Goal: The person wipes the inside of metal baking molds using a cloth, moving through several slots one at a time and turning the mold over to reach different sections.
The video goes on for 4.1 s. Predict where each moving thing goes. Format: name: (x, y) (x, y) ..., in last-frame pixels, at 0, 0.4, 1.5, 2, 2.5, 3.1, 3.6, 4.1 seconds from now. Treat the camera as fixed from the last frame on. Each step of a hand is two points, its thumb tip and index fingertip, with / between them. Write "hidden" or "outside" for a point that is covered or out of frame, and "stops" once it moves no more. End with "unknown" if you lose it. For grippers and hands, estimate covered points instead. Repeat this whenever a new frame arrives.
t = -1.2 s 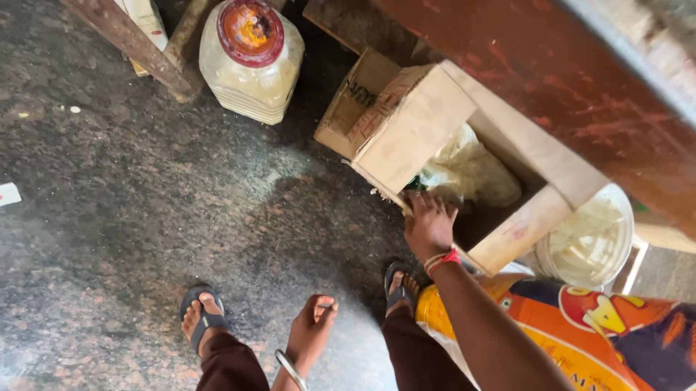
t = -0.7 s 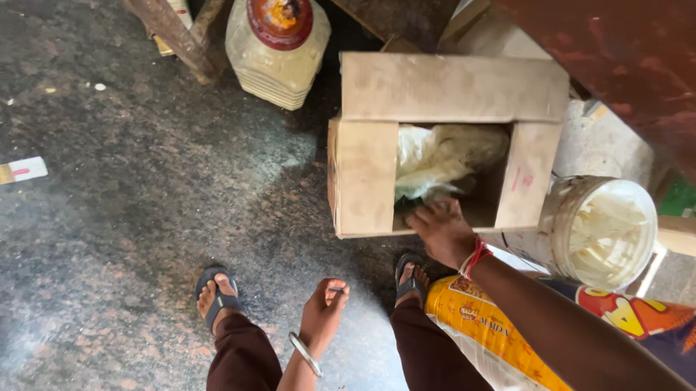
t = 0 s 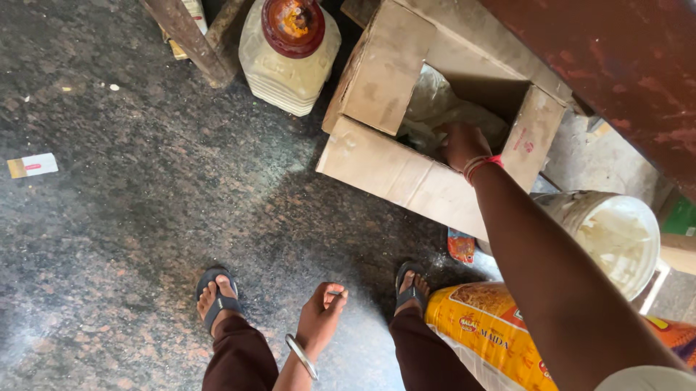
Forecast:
open brown cardboard box: (448, 117) (448, 117) (448, 117) (448, 117) (429, 141) (421, 165) (426, 160) (429, 151)
greasy translucent plastic bag: (444, 112) (452, 125) (445, 126) (457, 125) (434, 157) (417, 192) (406, 184) (407, 180)
left hand: (343, 294)/(340, 290) (342, 288)/(340, 286) (342, 287)/(340, 286) (341, 286)/(340, 285) (374, 215)/(326, 199) (366, 218)/(362, 210) (370, 216)/(368, 203) (377, 209)/(358, 195)
right hand: (439, 142)/(434, 129) (501, 160)/(485, 158) (434, 153)/(432, 154) (404, 141)/(414, 146) (388, 174)/(398, 167) (376, 179)/(375, 184) (368, 189)/(365, 177) (406, 196)/(411, 184)

